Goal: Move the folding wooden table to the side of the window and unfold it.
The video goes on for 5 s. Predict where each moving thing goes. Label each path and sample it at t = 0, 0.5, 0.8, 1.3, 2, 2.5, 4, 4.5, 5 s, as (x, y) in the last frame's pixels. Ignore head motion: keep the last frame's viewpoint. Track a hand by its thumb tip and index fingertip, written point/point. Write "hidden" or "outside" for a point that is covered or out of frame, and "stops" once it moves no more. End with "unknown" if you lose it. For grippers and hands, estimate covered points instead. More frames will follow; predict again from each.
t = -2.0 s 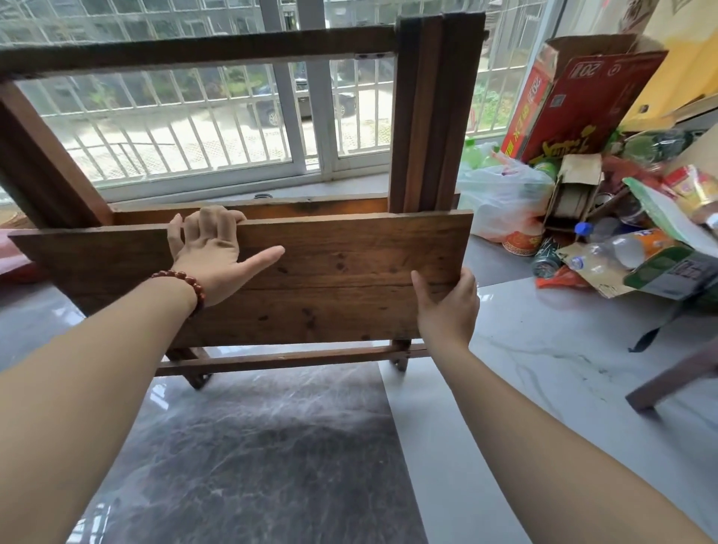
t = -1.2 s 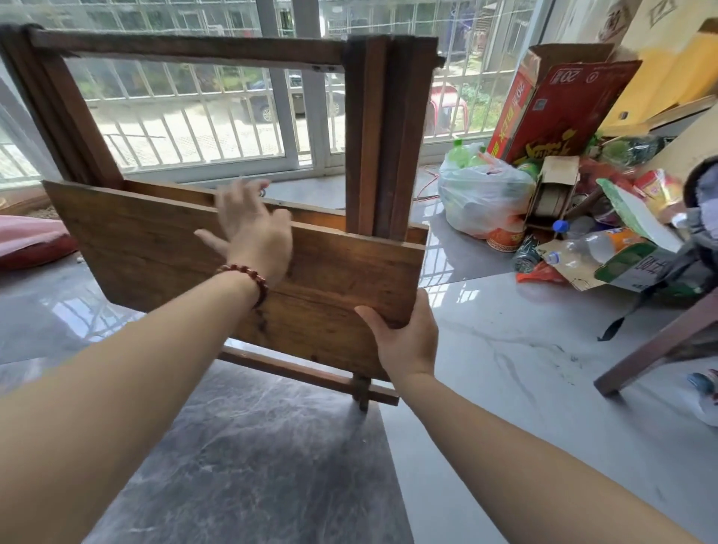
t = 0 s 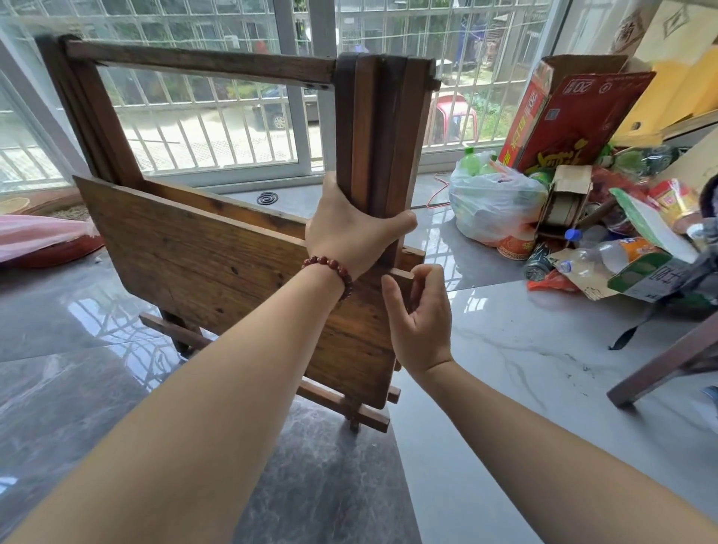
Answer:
folding wooden table: (258, 247) (242, 245) (213, 251) (179, 264) (195, 263) (256, 260) (257, 273) (255, 261) (260, 259)
left hand: (417, 211)/(363, 179) (370, 215)/(324, 184) (345, 230)/(298, 191) (312, 252)/(259, 204) (315, 278)/(250, 234) (313, 300)/(284, 234) (284, 380)/(225, 275) (278, 350)/(224, 258) (286, 378)/(234, 294)
right hand: (385, 276)/(405, 282) (369, 285)/(373, 299) (345, 289)/(367, 310) (305, 302)/(297, 280) (307, 307)/(296, 286) (313, 343)/(313, 305) (289, 345)/(294, 315) (285, 325)/(284, 298) (284, 359)/(283, 358)

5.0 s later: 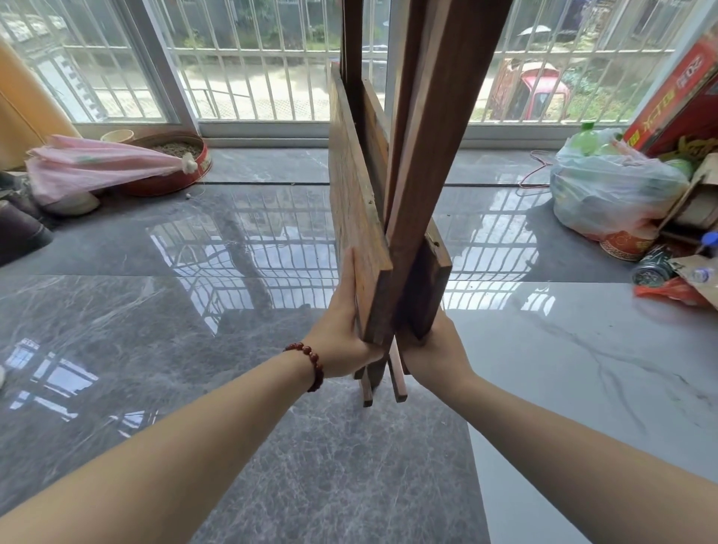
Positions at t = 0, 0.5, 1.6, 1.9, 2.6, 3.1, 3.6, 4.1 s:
folding wooden table: (385, 207) (369, 208) (404, 215) (396, 218) (384, 231) (383, 236) (390, 234) (382, 236)
left hand: (391, 338)/(351, 241) (369, 349)/(347, 281) (398, 347)/(372, 258) (380, 352)/(362, 286) (364, 371)/(366, 371) (366, 377)/(363, 370) (377, 400)/(363, 387) (356, 399)/(352, 386)
right hand: (393, 318)/(397, 316) (368, 319)/(379, 273) (394, 342)/(401, 312) (391, 345)/(397, 309) (373, 349)/(384, 312) (382, 354)/(385, 320) (385, 357)/(387, 336) (376, 355)/(387, 320)

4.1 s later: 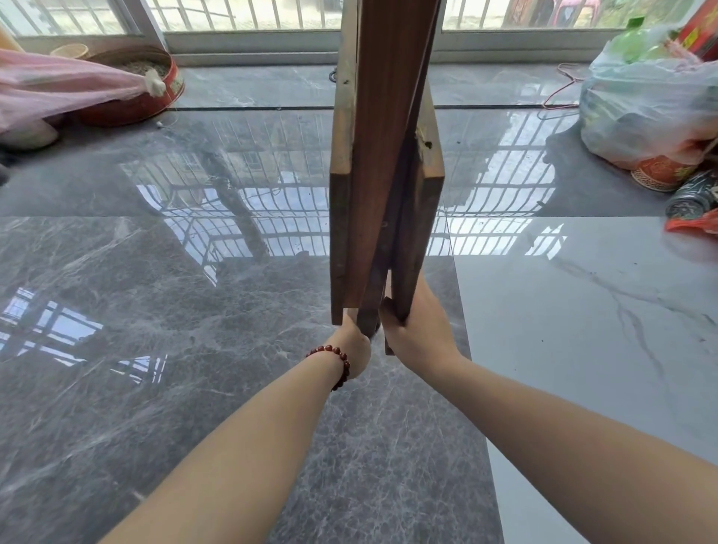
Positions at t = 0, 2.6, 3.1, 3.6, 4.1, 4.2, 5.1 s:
folding wooden table: (381, 151) (386, 153) (375, 150) (361, 143) (375, 158) (374, 158) (384, 159)
left hand: (353, 343)/(349, 330) (334, 329)/(326, 329) (333, 332)/(326, 326) (320, 336)/(312, 327) (328, 344)/(317, 333) (331, 345)/(320, 333) (336, 349)/(323, 337)

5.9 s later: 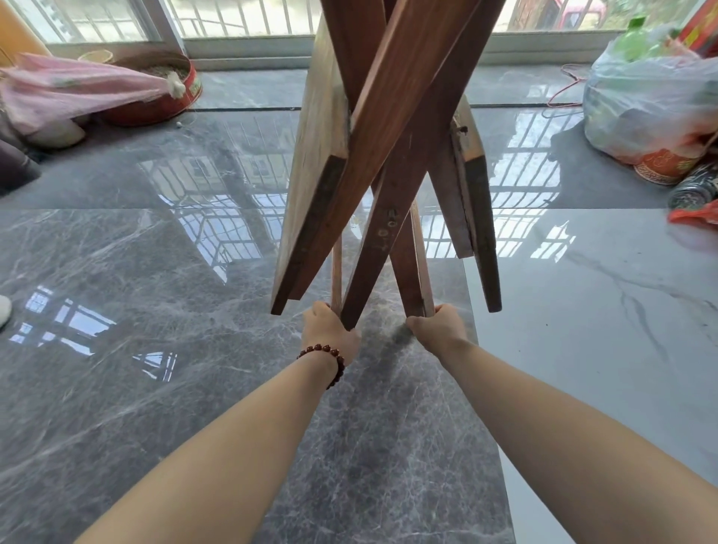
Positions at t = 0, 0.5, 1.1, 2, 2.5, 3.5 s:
folding wooden table: (395, 146) (394, 147) (374, 99) outside (364, 30) (372, 25)
left hand: (356, 328)/(333, 311) (370, 323)/(340, 287) (379, 294)/(340, 278) (366, 161)/(327, 142) (340, 180)/(322, 145) (328, 178)/(305, 193)
right hand: (410, 322)/(415, 319) (399, 319)/(417, 294) (395, 276)/(397, 247) (456, 136)/(474, 142) (414, 164)/(433, 176) (438, 166)/(480, 196)

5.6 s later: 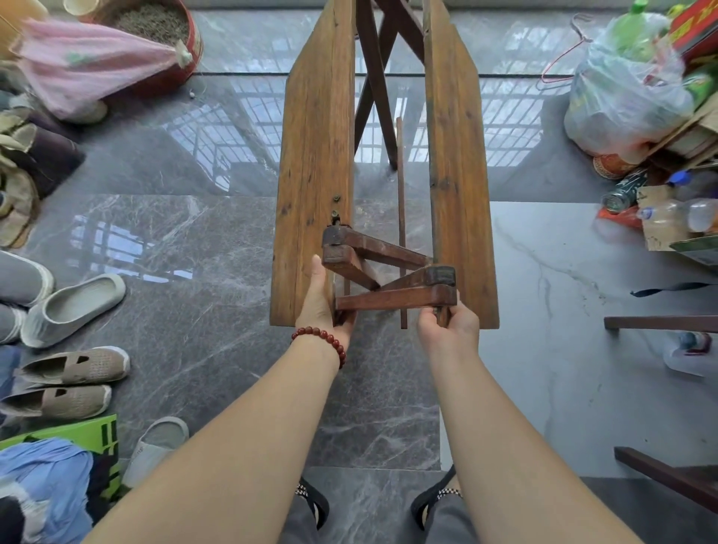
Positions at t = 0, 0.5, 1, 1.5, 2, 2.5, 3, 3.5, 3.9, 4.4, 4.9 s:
folding wooden table: hidden hidden (372, 180) (356, 175) (367, 178) (396, 173) (413, 164) (422, 142) (416, 129) (421, 126) (428, 130)

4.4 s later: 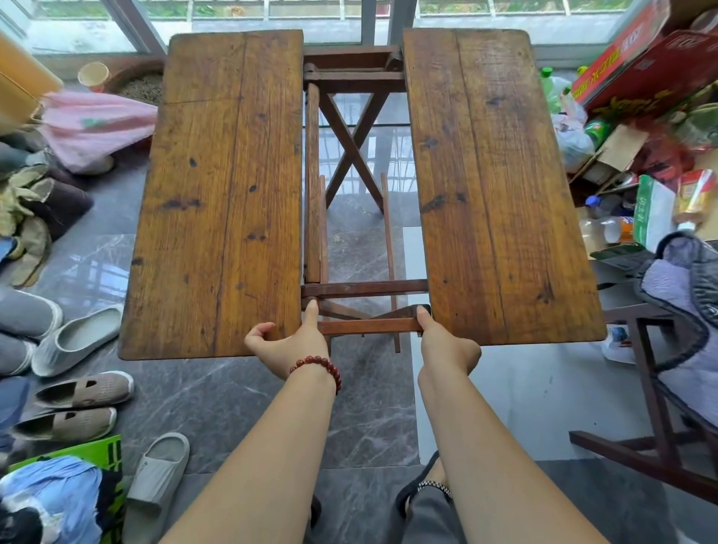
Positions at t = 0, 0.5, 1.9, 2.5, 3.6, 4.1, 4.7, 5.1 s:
folding wooden table: (359, 185) (364, 188) (370, 194) (393, 212) (392, 222) (383, 209) (370, 199) (357, 223)
left hand: (311, 299)/(275, 323) (316, 301)/(284, 327) (302, 342)/(302, 350) (342, 347)/(346, 360) (370, 342)/(359, 362) (359, 324)/(350, 338) (325, 303)/(325, 319) (328, 331)/(336, 339)
right hand: (418, 309)/(449, 335) (422, 311)/(450, 338) (478, 331)/(461, 346) (451, 354)/(435, 368) (433, 343)/(423, 358) (405, 320)/(408, 329) (365, 309)/(399, 326) (370, 328)/(402, 340)

